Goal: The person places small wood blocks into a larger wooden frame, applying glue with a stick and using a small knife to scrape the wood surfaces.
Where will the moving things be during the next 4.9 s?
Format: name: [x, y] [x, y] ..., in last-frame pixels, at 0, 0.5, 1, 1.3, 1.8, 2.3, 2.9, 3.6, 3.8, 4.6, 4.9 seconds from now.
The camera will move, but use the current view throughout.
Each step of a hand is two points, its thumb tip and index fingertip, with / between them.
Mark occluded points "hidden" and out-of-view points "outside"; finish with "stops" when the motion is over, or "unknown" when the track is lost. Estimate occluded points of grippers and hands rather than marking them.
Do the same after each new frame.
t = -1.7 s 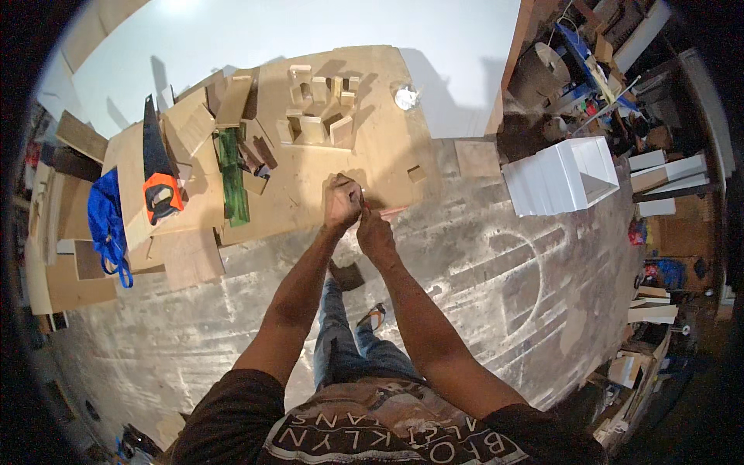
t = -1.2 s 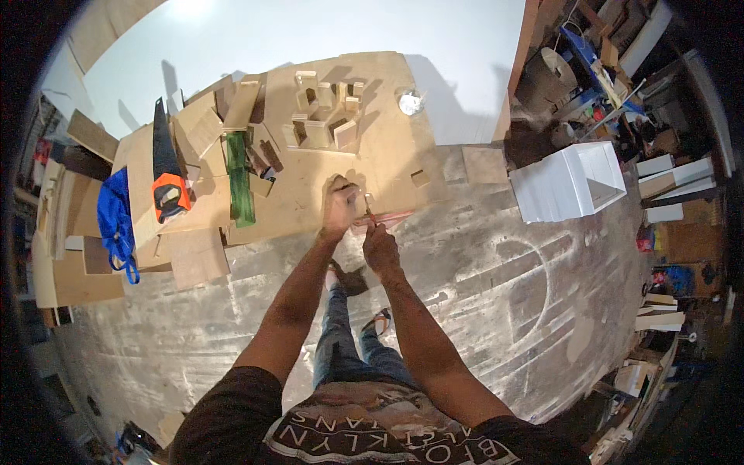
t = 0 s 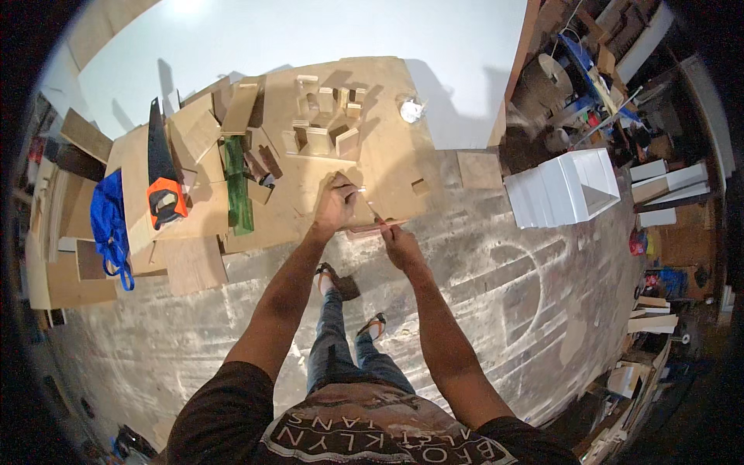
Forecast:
small red-handled knife: [380, 221] [378, 213] [375, 211] [371, 210] [369, 211] [370, 210] [369, 210] [368, 226] [372, 226] stops
thin white-tipped stick: [357, 191] [359, 191] [362, 191] [359, 191] [359, 190] [362, 190] [361, 191] [359, 206] [362, 207] stops
left hand: [356, 193]/[358, 190] [356, 194]/[359, 190] [356, 193]/[359, 190] [357, 193]/[359, 190] [356, 193]/[359, 190] [357, 193]/[359, 190] [359, 191]/[361, 189] [358, 206]/[359, 205] [359, 207]/[361, 206] [367, 219]/[362, 204] [361, 212]/[361, 207]
right hand: [384, 228]/[391, 233] [381, 219]/[383, 215] [373, 215]/[376, 216] [371, 214]/[371, 214] [369, 216]/[368, 217] [369, 215]/[369, 218] [365, 215]/[370, 223] [368, 232]/[374, 241] [368, 236]/[375, 237] stops

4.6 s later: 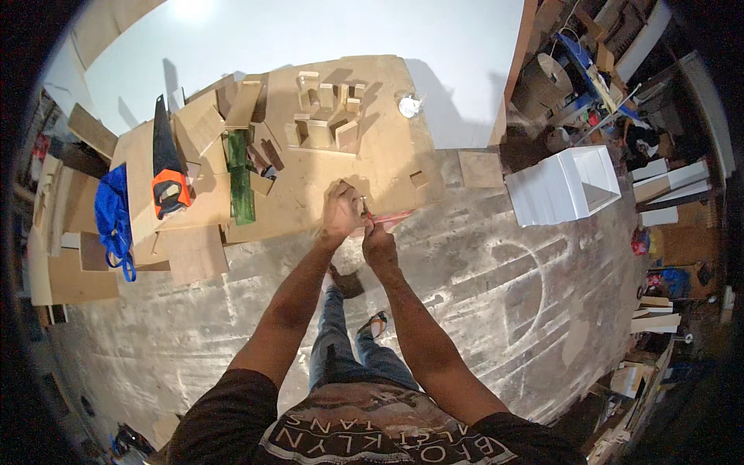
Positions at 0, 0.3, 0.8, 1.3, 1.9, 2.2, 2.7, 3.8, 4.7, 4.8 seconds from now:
small red-handled knife: [370, 216] [371, 217] [364, 215] [364, 218] [367, 222] [368, 223] [405, 197] [410, 245] [382, 233] [380, 234]
thin white-tipped stick: [359, 199] [361, 199] [357, 199] [356, 200] [347, 193] [336, 192] [352, 189] [355, 190] [355, 185] [355, 184]
left hand: [363, 211]/[358, 196] [357, 204]/[357, 199] [353, 200]/[354, 201] [351, 200]/[355, 199] [345, 197]/[349, 192] [336, 194]/[339, 189] [351, 191]/[353, 188] stops
right hand: [367, 222]/[371, 223] [364, 222]/[370, 226] [362, 221]/[369, 228] [363, 224]/[369, 228] [363, 230]/[372, 239] [371, 230]/[381, 238] [409, 195]/[404, 216] [413, 250]/[403, 267] [388, 240]/[382, 259] [386, 241]/[381, 259]

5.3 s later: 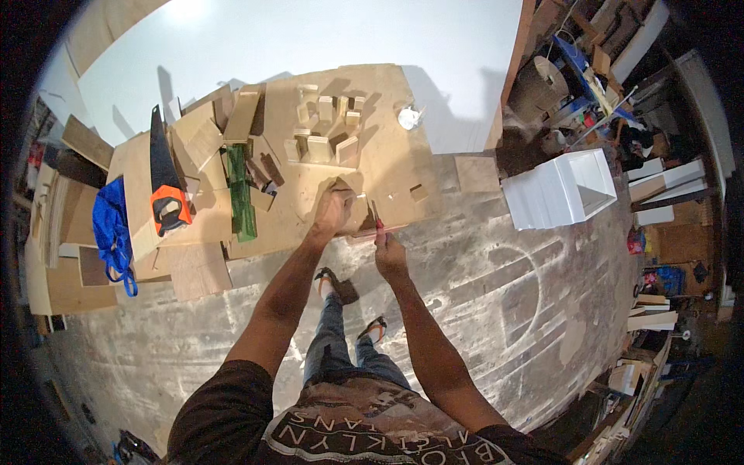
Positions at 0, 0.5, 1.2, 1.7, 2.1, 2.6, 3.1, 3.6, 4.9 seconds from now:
small red-handled knife: [379, 223] [363, 220] [370, 218] [366, 216] [368, 216] [366, 216] [368, 216] [366, 217] [370, 230]
thin white-tipped stick: [358, 196] [356, 197] [359, 199] [356, 198] [358, 197] [356, 197] [358, 196] [356, 199] [361, 214]
left hand: [352, 198]/[353, 197] [351, 200]/[354, 198] [351, 201]/[353, 198] [349, 202]/[352, 197] [350, 200]/[357, 195] [350, 201]/[353, 198] [351, 202]/[353, 197] [352, 202]/[353, 199] [364, 221]/[358, 214]
right hand: [376, 231]/[378, 240] [364, 224]/[365, 222] [368, 222]/[367, 219] [366, 221]/[364, 220] [367, 221]/[365, 221] [367, 221]/[366, 226] [367, 222]/[367, 229] [365, 227]/[369, 230] [365, 238]/[372, 240]

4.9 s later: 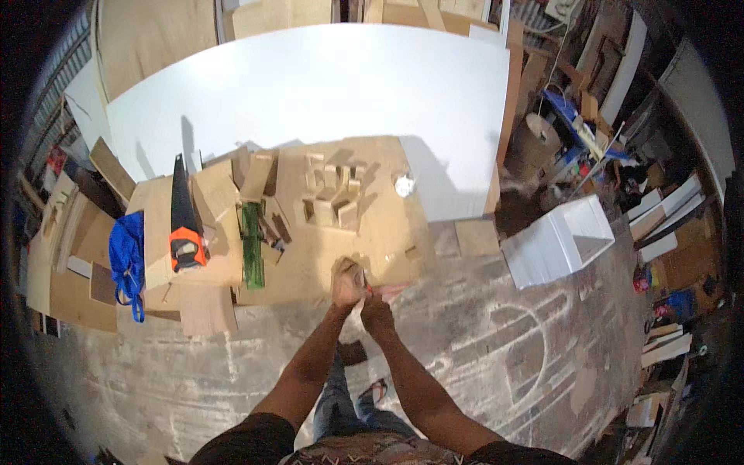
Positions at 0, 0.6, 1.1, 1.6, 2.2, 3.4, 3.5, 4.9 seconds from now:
small red-handled knife: [369, 288] [363, 287] [376, 286] [367, 284] [365, 283] [381, 281] [382, 281] [385, 299]
left hand: [363, 280]/[358, 273] [364, 281]/[358, 274] [364, 277]/[364, 270] [362, 277]/[364, 265] [361, 275]/[358, 267] [348, 271]/[349, 264] [351, 272]/[352, 266] [353, 261]/[355, 259]
right hand: [363, 295]/[371, 298] [361, 300]/[366, 298] [363, 295]/[368, 297] [366, 291]/[369, 294] [358, 290]/[362, 292] [386, 286]/[381, 302] [386, 285]/[382, 302] [386, 308]/[382, 321]

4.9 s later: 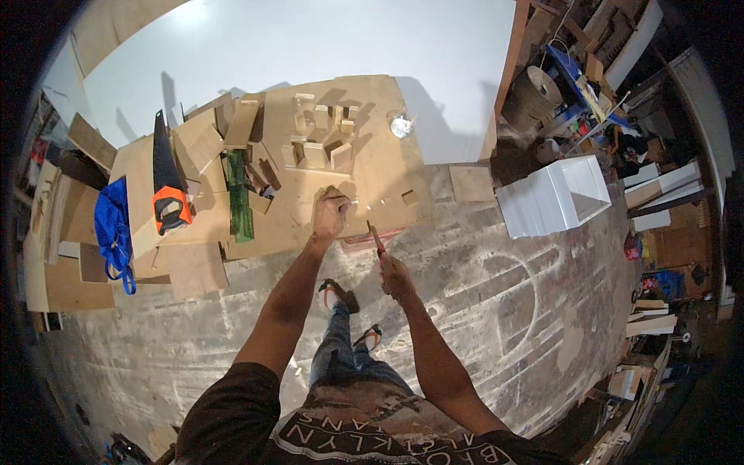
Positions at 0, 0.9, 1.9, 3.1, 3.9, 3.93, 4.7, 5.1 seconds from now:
small red-handled knife: [380, 245] [363, 222] [362, 222] [360, 224] [361, 236] stops
thin white-tipped stick: [351, 203] [352, 201] [352, 201] [352, 204] [350, 219] stops
left hand: [346, 206]/[348, 204] [346, 203]/[350, 201] [346, 205]/[348, 204] [350, 206]/[354, 203] [353, 227]/[355, 215] [354, 225]/[356, 213] [351, 225]/[350, 210] [356, 231]/[353, 213]
right hand: [382, 254]/[378, 268] [362, 225]/[361, 226] [360, 226]/[360, 229] [356, 239]/[363, 224] [359, 242]/[364, 248] stops

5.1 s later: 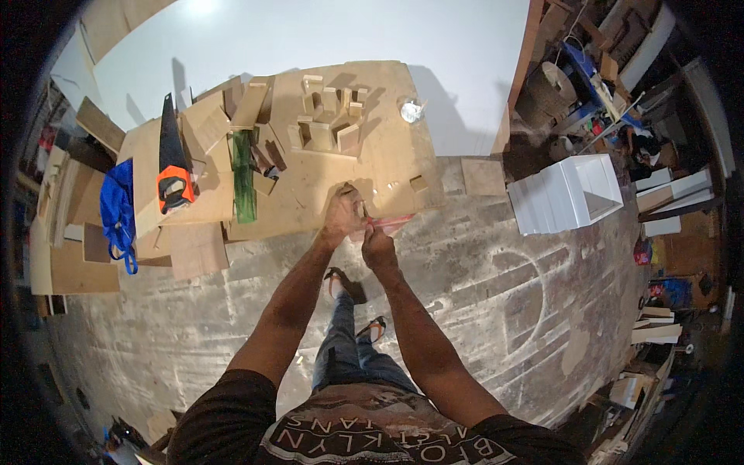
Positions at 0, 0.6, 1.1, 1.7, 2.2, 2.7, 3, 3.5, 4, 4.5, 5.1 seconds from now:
small red-handled knife: [369, 220] [373, 219] [391, 212] [379, 217] [386, 216] [380, 217] [374, 204] stops
thin white-tipped stick: [359, 202] [363, 201] [358, 197] [359, 187] stops
left hand: [365, 216]/[362, 197] [361, 206]/[364, 198] [354, 201]/[358, 195] [356, 188]/[360, 183] [358, 188]/[361, 184] [359, 187]/[362, 182] [360, 187]/[366, 180] [359, 188]/[366, 182] stops
right hand: [367, 225]/[370, 230] [368, 227]/[374, 232] [391, 220]/[391, 233] [385, 223]/[386, 233] [389, 223]/[389, 232] [383, 224]/[382, 228] [374, 212]/[372, 212] [371, 210]/[371, 212] stops

